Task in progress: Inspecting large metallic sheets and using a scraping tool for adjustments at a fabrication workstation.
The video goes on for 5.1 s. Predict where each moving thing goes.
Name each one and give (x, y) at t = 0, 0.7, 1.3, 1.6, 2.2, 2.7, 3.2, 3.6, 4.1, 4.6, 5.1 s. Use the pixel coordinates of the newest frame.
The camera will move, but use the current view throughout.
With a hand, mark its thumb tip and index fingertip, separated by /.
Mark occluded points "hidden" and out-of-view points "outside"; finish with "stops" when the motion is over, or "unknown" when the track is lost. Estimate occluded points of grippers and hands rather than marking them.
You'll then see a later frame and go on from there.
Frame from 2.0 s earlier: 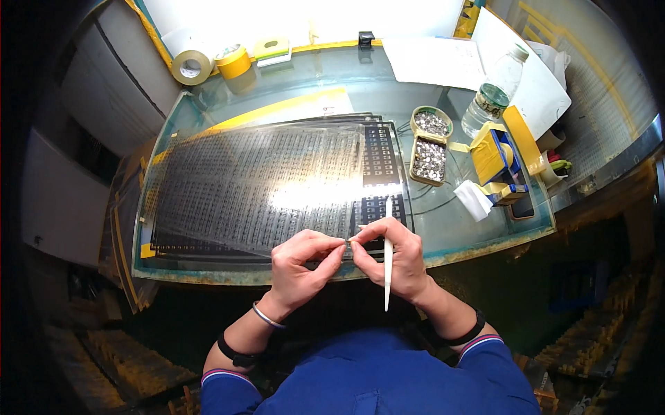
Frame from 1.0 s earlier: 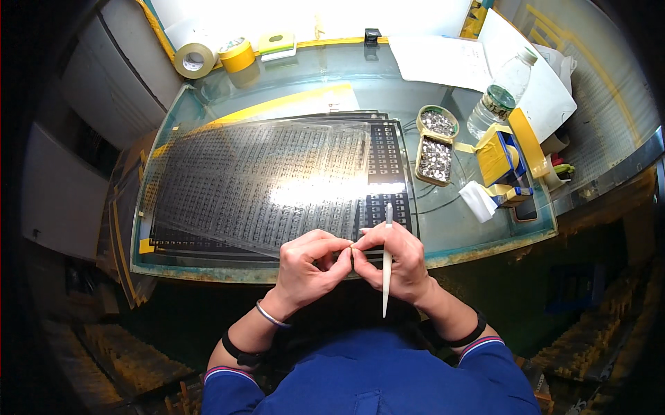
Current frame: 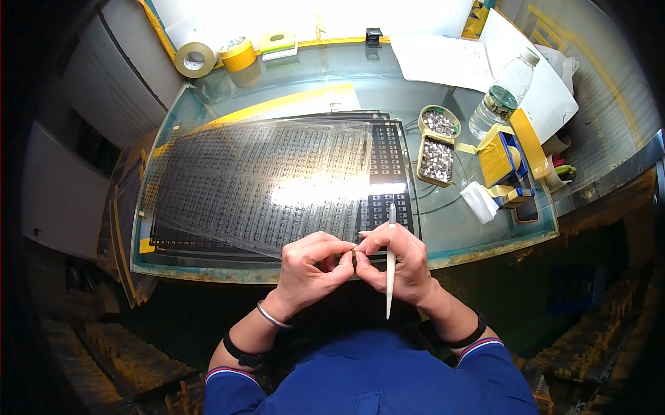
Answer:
white-handled scraping knife: (391, 261) (393, 263) (391, 261) (396, 259) (394, 262) (392, 263) (395, 261) (401, 259) (398, 260) (387, 265) (561, 274)
transparent printed film sheets: (268, 188) (267, 187) (267, 188) (267, 187) (267, 189) (268, 189) (268, 188) (267, 188) (268, 187) (261, 178) (267, 174)
left hand: (350, 254)/(353, 247) (344, 249)/(346, 240) (348, 253)/(350, 242) (351, 252)/(350, 244) (351, 252)/(353, 247) (349, 254)/(353, 249) (349, 252)/(352, 246) (347, 248)/(350, 242) (346, 249)/(350, 243) (341, 240)/(345, 234) (334, 241)/(336, 238)
right hand: (359, 255)/(371, 247) (355, 252)/(364, 242) (358, 250)/(367, 243) (361, 249)/(372, 243) (359, 252)/(371, 248) (358, 252)/(376, 252) (359, 251)/(378, 251) (362, 248)/(382, 249) (358, 251)/(376, 249) (362, 247)/(371, 240) (558, 248)/(561, 254)

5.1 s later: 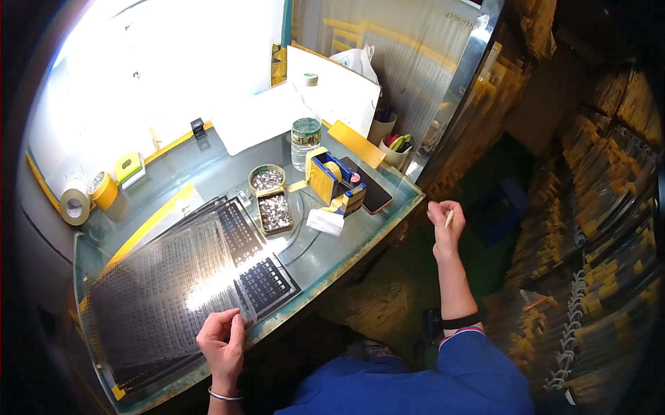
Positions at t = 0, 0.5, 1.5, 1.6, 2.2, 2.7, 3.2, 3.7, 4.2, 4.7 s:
white-handled scraping knife: (449, 219) (424, 224) (318, 282) (310, 283) (303, 270) stops
transparent printed film sheets: (166, 292) (164, 298) (169, 299) (168, 303) (168, 303) (168, 305) (164, 307) (157, 324) (148, 323) (150, 321)
left hand: (237, 317)/(238, 314) (240, 316)/(239, 312) (214, 342)/(191, 326) (208, 343)/(181, 327) (140, 355)/(124, 350) (109, 344)/(98, 352) (95, 352)/(102, 364) (116, 400)/(102, 384) (106, 398)/(99, 387) (111, 394)/(115, 402)
right hand: (430, 203)/(437, 205) (409, 223)/(413, 217) (290, 285)/(287, 276) (285, 286)/(281, 276) (279, 278)/(275, 267) (279, 281)/(274, 269) (277, 279)/(275, 268) (281, 275)/(277, 266) stops

